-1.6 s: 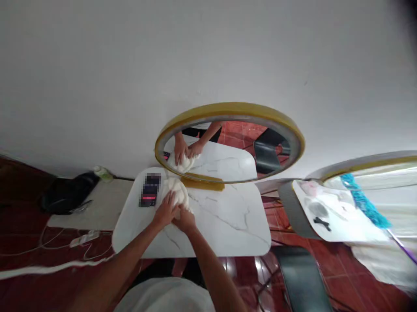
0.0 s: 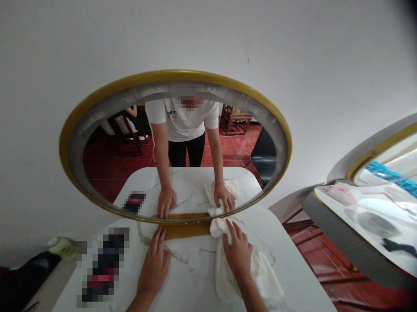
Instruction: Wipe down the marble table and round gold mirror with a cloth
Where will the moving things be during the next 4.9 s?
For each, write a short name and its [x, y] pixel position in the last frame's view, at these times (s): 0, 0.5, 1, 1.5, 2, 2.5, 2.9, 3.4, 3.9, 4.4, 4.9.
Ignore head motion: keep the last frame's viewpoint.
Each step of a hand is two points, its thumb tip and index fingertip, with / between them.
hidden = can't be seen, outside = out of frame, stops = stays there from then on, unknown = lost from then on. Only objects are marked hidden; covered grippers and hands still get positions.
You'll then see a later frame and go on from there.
white cloth: [242, 264] [242, 268] [243, 263] [245, 259] [242, 261] [242, 259] [242, 261] [223, 265] [210, 270] [230, 264] [204, 268]
right hand: [228, 235]/[228, 221] [226, 250]/[219, 232] [227, 247]/[220, 228] [230, 241]/[226, 222] [226, 239]/[224, 221] [226, 237]/[225, 220] [225, 238]/[223, 222] [206, 244]/[207, 227] [193, 255]/[192, 236] [216, 248]/[212, 228] [189, 255]/[186, 233]

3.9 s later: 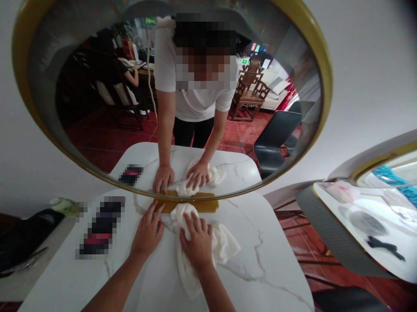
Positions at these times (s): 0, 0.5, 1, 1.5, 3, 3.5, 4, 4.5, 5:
white cloth: [201, 244] [220, 241] [195, 242] [228, 244] [196, 243] [216, 247] [198, 243] [207, 245] [203, 242]
right hand: [186, 229]/[186, 212] [208, 226]/[207, 208] [181, 229]/[181, 209] [216, 226]/[217, 209] [182, 228]/[183, 210] [202, 230]/[205, 212] [184, 225]/[187, 210] [193, 227]/[196, 210] [189, 227]/[190, 209]

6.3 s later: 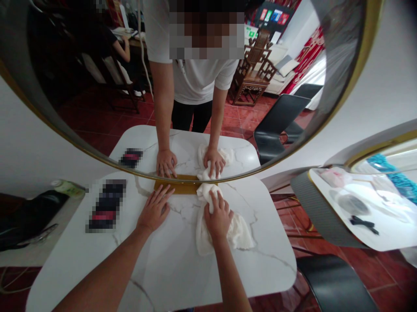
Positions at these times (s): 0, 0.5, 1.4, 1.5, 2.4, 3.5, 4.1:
white cloth: [221, 221] [198, 221] [201, 222] [199, 222] [197, 221] [204, 220] [226, 222]
right hand: [210, 205]/[212, 191] [184, 208]/[185, 192] [186, 208]/[188, 192] [184, 209]/[185, 192] [183, 208]/[186, 192] [192, 207]/[194, 191] [212, 206]/[216, 193]

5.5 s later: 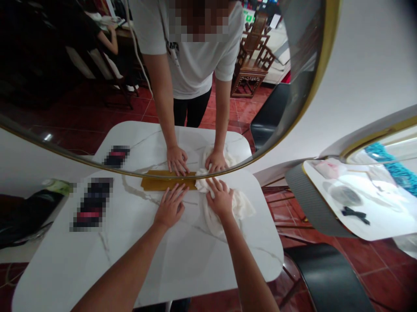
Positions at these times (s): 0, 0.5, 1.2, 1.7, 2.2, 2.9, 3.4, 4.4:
white cloth: [224, 202] [218, 210] [216, 218] [218, 205] [215, 218] [212, 222] [218, 204] [216, 205]
right hand: [209, 193]/[208, 179] [204, 201]/[202, 185] [202, 208]/[199, 191] [206, 191]/[207, 177] [201, 208]/[200, 191] [199, 210]/[200, 193] [206, 191]/[208, 177] [205, 191]/[209, 177]

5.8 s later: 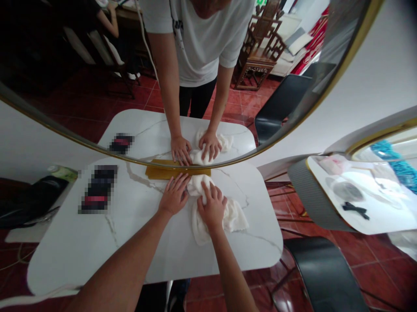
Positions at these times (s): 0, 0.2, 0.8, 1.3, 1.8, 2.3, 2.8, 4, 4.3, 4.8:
white cloth: [216, 209] [215, 210] [219, 199] [215, 208] [217, 200] [214, 205] [216, 203] [212, 208] [218, 196] [214, 213]
right hand: [202, 197]/[204, 182] [202, 198]/[203, 183] [207, 186]/[210, 172] [202, 194]/[204, 180] [206, 185]/[209, 173] [199, 191]/[204, 178] [203, 187]/[205, 176] [201, 193]/[203, 181] [208, 180]/[210, 169] [201, 198]/[203, 186]

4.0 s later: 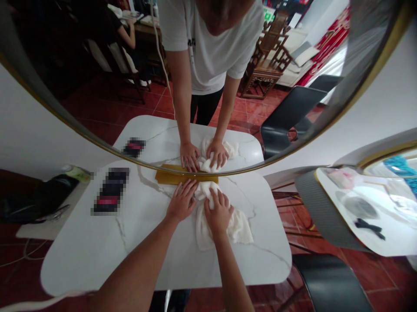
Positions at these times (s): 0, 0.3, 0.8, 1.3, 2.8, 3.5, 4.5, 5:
white cloth: [221, 217] [226, 205] [222, 221] [226, 208] [222, 222] [223, 211] [155, 212] [152, 204]
right hand: [210, 200]/[211, 188] [217, 188]/[219, 177] [210, 205]/[211, 194] [216, 190]/[219, 180] [210, 206]/[210, 194] [214, 192]/[218, 181] [172, 191]/[173, 179] [198, 197]/[202, 182]

